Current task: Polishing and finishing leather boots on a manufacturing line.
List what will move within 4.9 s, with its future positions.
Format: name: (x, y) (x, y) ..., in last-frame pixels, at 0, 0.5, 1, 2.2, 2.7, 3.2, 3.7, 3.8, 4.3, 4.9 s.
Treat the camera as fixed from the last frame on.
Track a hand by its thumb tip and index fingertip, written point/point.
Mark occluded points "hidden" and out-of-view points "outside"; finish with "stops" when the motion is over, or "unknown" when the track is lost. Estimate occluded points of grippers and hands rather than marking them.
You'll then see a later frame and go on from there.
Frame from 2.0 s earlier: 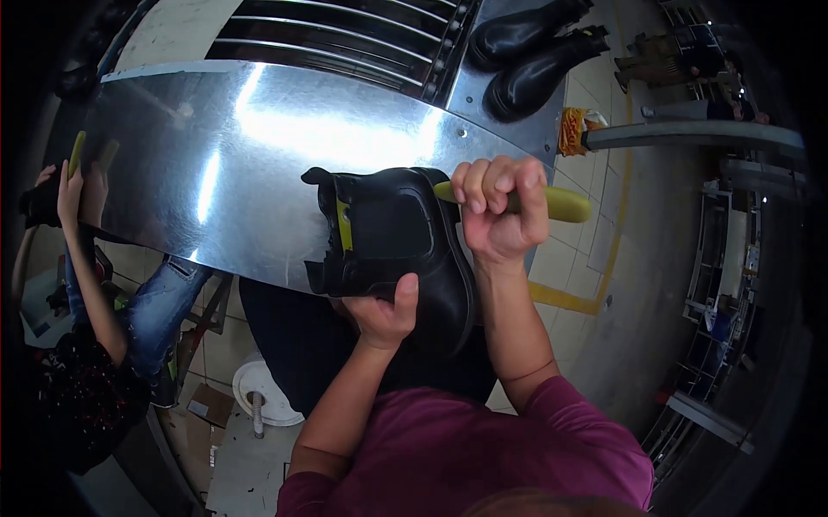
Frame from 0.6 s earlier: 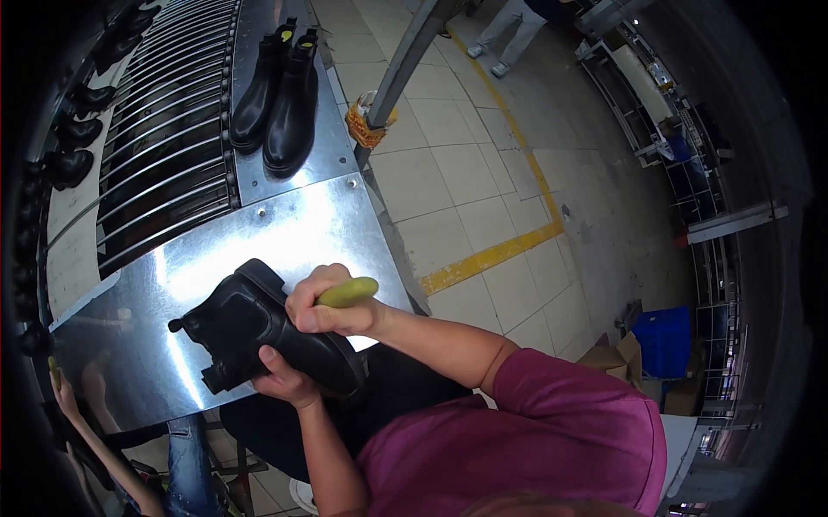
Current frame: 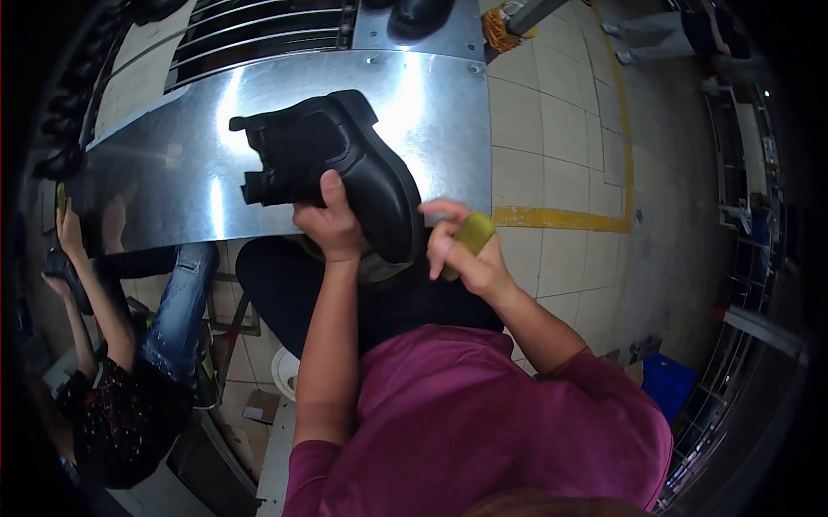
black leather ankle boot: (339, 162) (339, 167) (339, 162) (329, 165) (320, 163) (323, 175) (363, 150) (363, 149) (357, 151) (365, 151)
olive-green polishing stick: (466, 246) (462, 191) (444, 124) (458, 197) (433, 145) (415, 113) (479, 183) (475, 185) (457, 153) (437, 123)
left hand: (327, 173)/(324, 159) (333, 174)/(329, 165) (336, 174)/(329, 165) (323, 177)/(316, 167) (324, 182)/(317, 170) (315, 177)/(298, 168) (393, 143)/(310, 119) (391, 146)/(315, 120) (385, 154)/(329, 128) (390, 147)/(332, 119)
right hand: (441, 239)/(426, 209) (455, 148)/(442, 135) (402, 105)/(416, 103) (441, 160)/(445, 150) (408, 112)/(419, 100) (394, 92)/(400, 83) (473, 150)/(474, 145) (468, 154)/(471, 148) (442, 135)/(450, 130) (424, 109)/(423, 104)

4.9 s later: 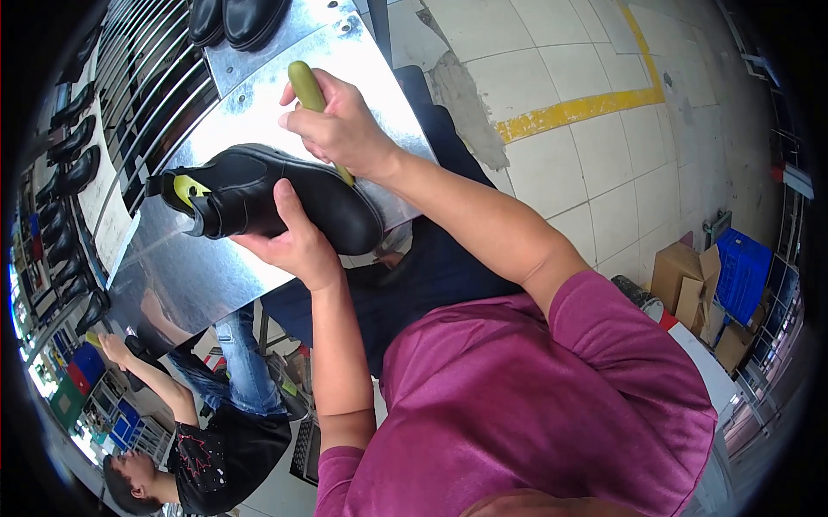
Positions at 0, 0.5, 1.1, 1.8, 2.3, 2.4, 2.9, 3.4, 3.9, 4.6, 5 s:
black leather ankle boot: (269, 198) (277, 200) (284, 218) (290, 228) (276, 226) (274, 232) (280, 233) (280, 236) (276, 235) (279, 237) (280, 230)
olive-green polishing stick: (321, 120) (387, 147) (394, 128) (370, 124) (379, 127) (378, 126) (372, 121) (342, 103) (307, 109) (287, 119) (368, 110)
left hand: (286, 181)/(225, 191) (220, 232)/(189, 217) (187, 282)/(207, 233) (221, 297)/(223, 245) (383, 255)/(367, 230) (390, 225)/(371, 192) (371, 226)/(356, 196) (362, 229)/(362, 198) (364, 226)/(359, 196) (374, 210)/(354, 180) (376, 203)/(355, 173)
right hand: (292, 122)/(296, 111) (354, 126)/(360, 112) (359, 110)/(364, 96) (338, 118)/(345, 108) (340, 119)/(347, 109) (341, 118)/(348, 107) (343, 115)/(350, 108) (308, 109)/(316, 100) (274, 119)/(280, 108) (271, 162)/(259, 150) (333, 135)/(319, 117)

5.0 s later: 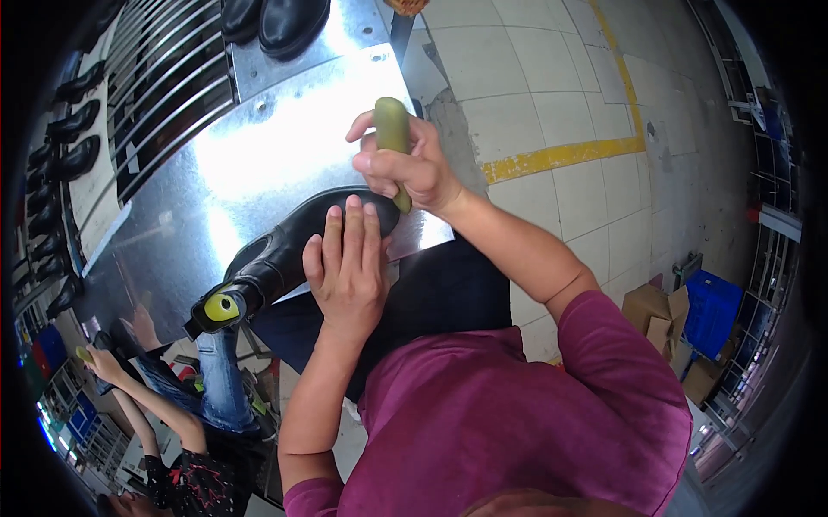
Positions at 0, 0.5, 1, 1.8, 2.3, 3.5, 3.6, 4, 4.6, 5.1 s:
black leather ankle boot: (285, 252) (299, 249) (292, 254) (296, 251) (303, 247) (279, 306) (278, 317) (287, 289) (291, 282) (297, 280)
olive-green polishing stick: (395, 151) (405, 226) (368, 164) (355, 100) (379, 123) (266, 285) (242, 293) (264, 193) (187, 171) (156, 187)
left hand: (381, 238)/(367, 207) (265, 328)/(186, 335) (298, 301)/(255, 280) (314, 320)/(263, 268) (337, 316)/(284, 284) (199, 215)/(220, 193) (192, 225)/(212, 200) (201, 211)/(223, 196) (200, 213)/(230, 193) (203, 212)/(232, 198)
right hand: (359, 170)/(347, 149) (377, 205)/(377, 193) (329, 138)/(330, 141) (321, 69)/(327, 95) (354, 93)/(347, 127) (243, 295)/(229, 266) (233, 320)/(213, 284) (222, 176)/(230, 173) (156, 177)/(169, 164) (138, 204)/(145, 191)

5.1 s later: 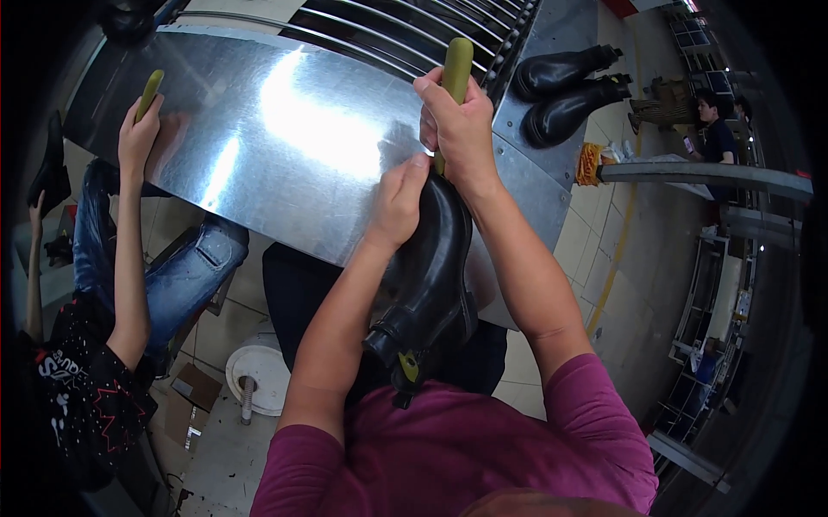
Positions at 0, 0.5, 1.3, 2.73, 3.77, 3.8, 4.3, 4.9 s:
black leather ankle boot: (427, 278) (403, 283) (463, 255) (455, 294) (445, 299) (445, 299) (448, 297) (398, 323)
olive-green polishing stick: (452, 103) (447, 95) (497, 324) (570, 279) (545, 259) (543, 258) (506, 210) (539, 268)
left hand: (419, 156)/(436, 173) (384, 151)/(411, 154) (444, 176)/(448, 164) (433, 318)/(458, 305) (430, 329)/(447, 322) (429, 329)/(446, 322) (432, 316)/(454, 305) (385, 347)/(382, 320)
right hand: (420, 83)/(428, 85) (423, 89)/(425, 89) (477, 332)/(496, 299) (564, 262)/(551, 267) (530, 236)/(524, 245) (529, 234)/(522, 243) (478, 195)/(477, 199) (548, 238)/(526, 242)

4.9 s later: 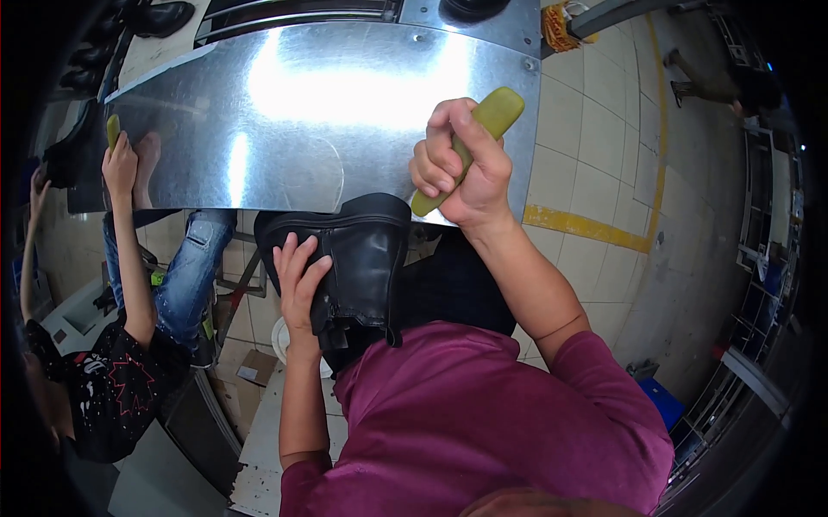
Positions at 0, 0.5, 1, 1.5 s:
black leather ankle boot: (347, 258) (345, 259) (346, 267) (345, 210)
olive-green polishing stick: (467, 151) (391, 128) (369, 140) (505, 151)
left hand: (341, 287)/(324, 259) (343, 274)/(329, 255) (339, 274)/(328, 253) (331, 233)/(342, 207)
right hand: (460, 108)/(436, 124) (344, 113)/(348, 126) (347, 114)/(346, 129) (490, 121)/(465, 87)

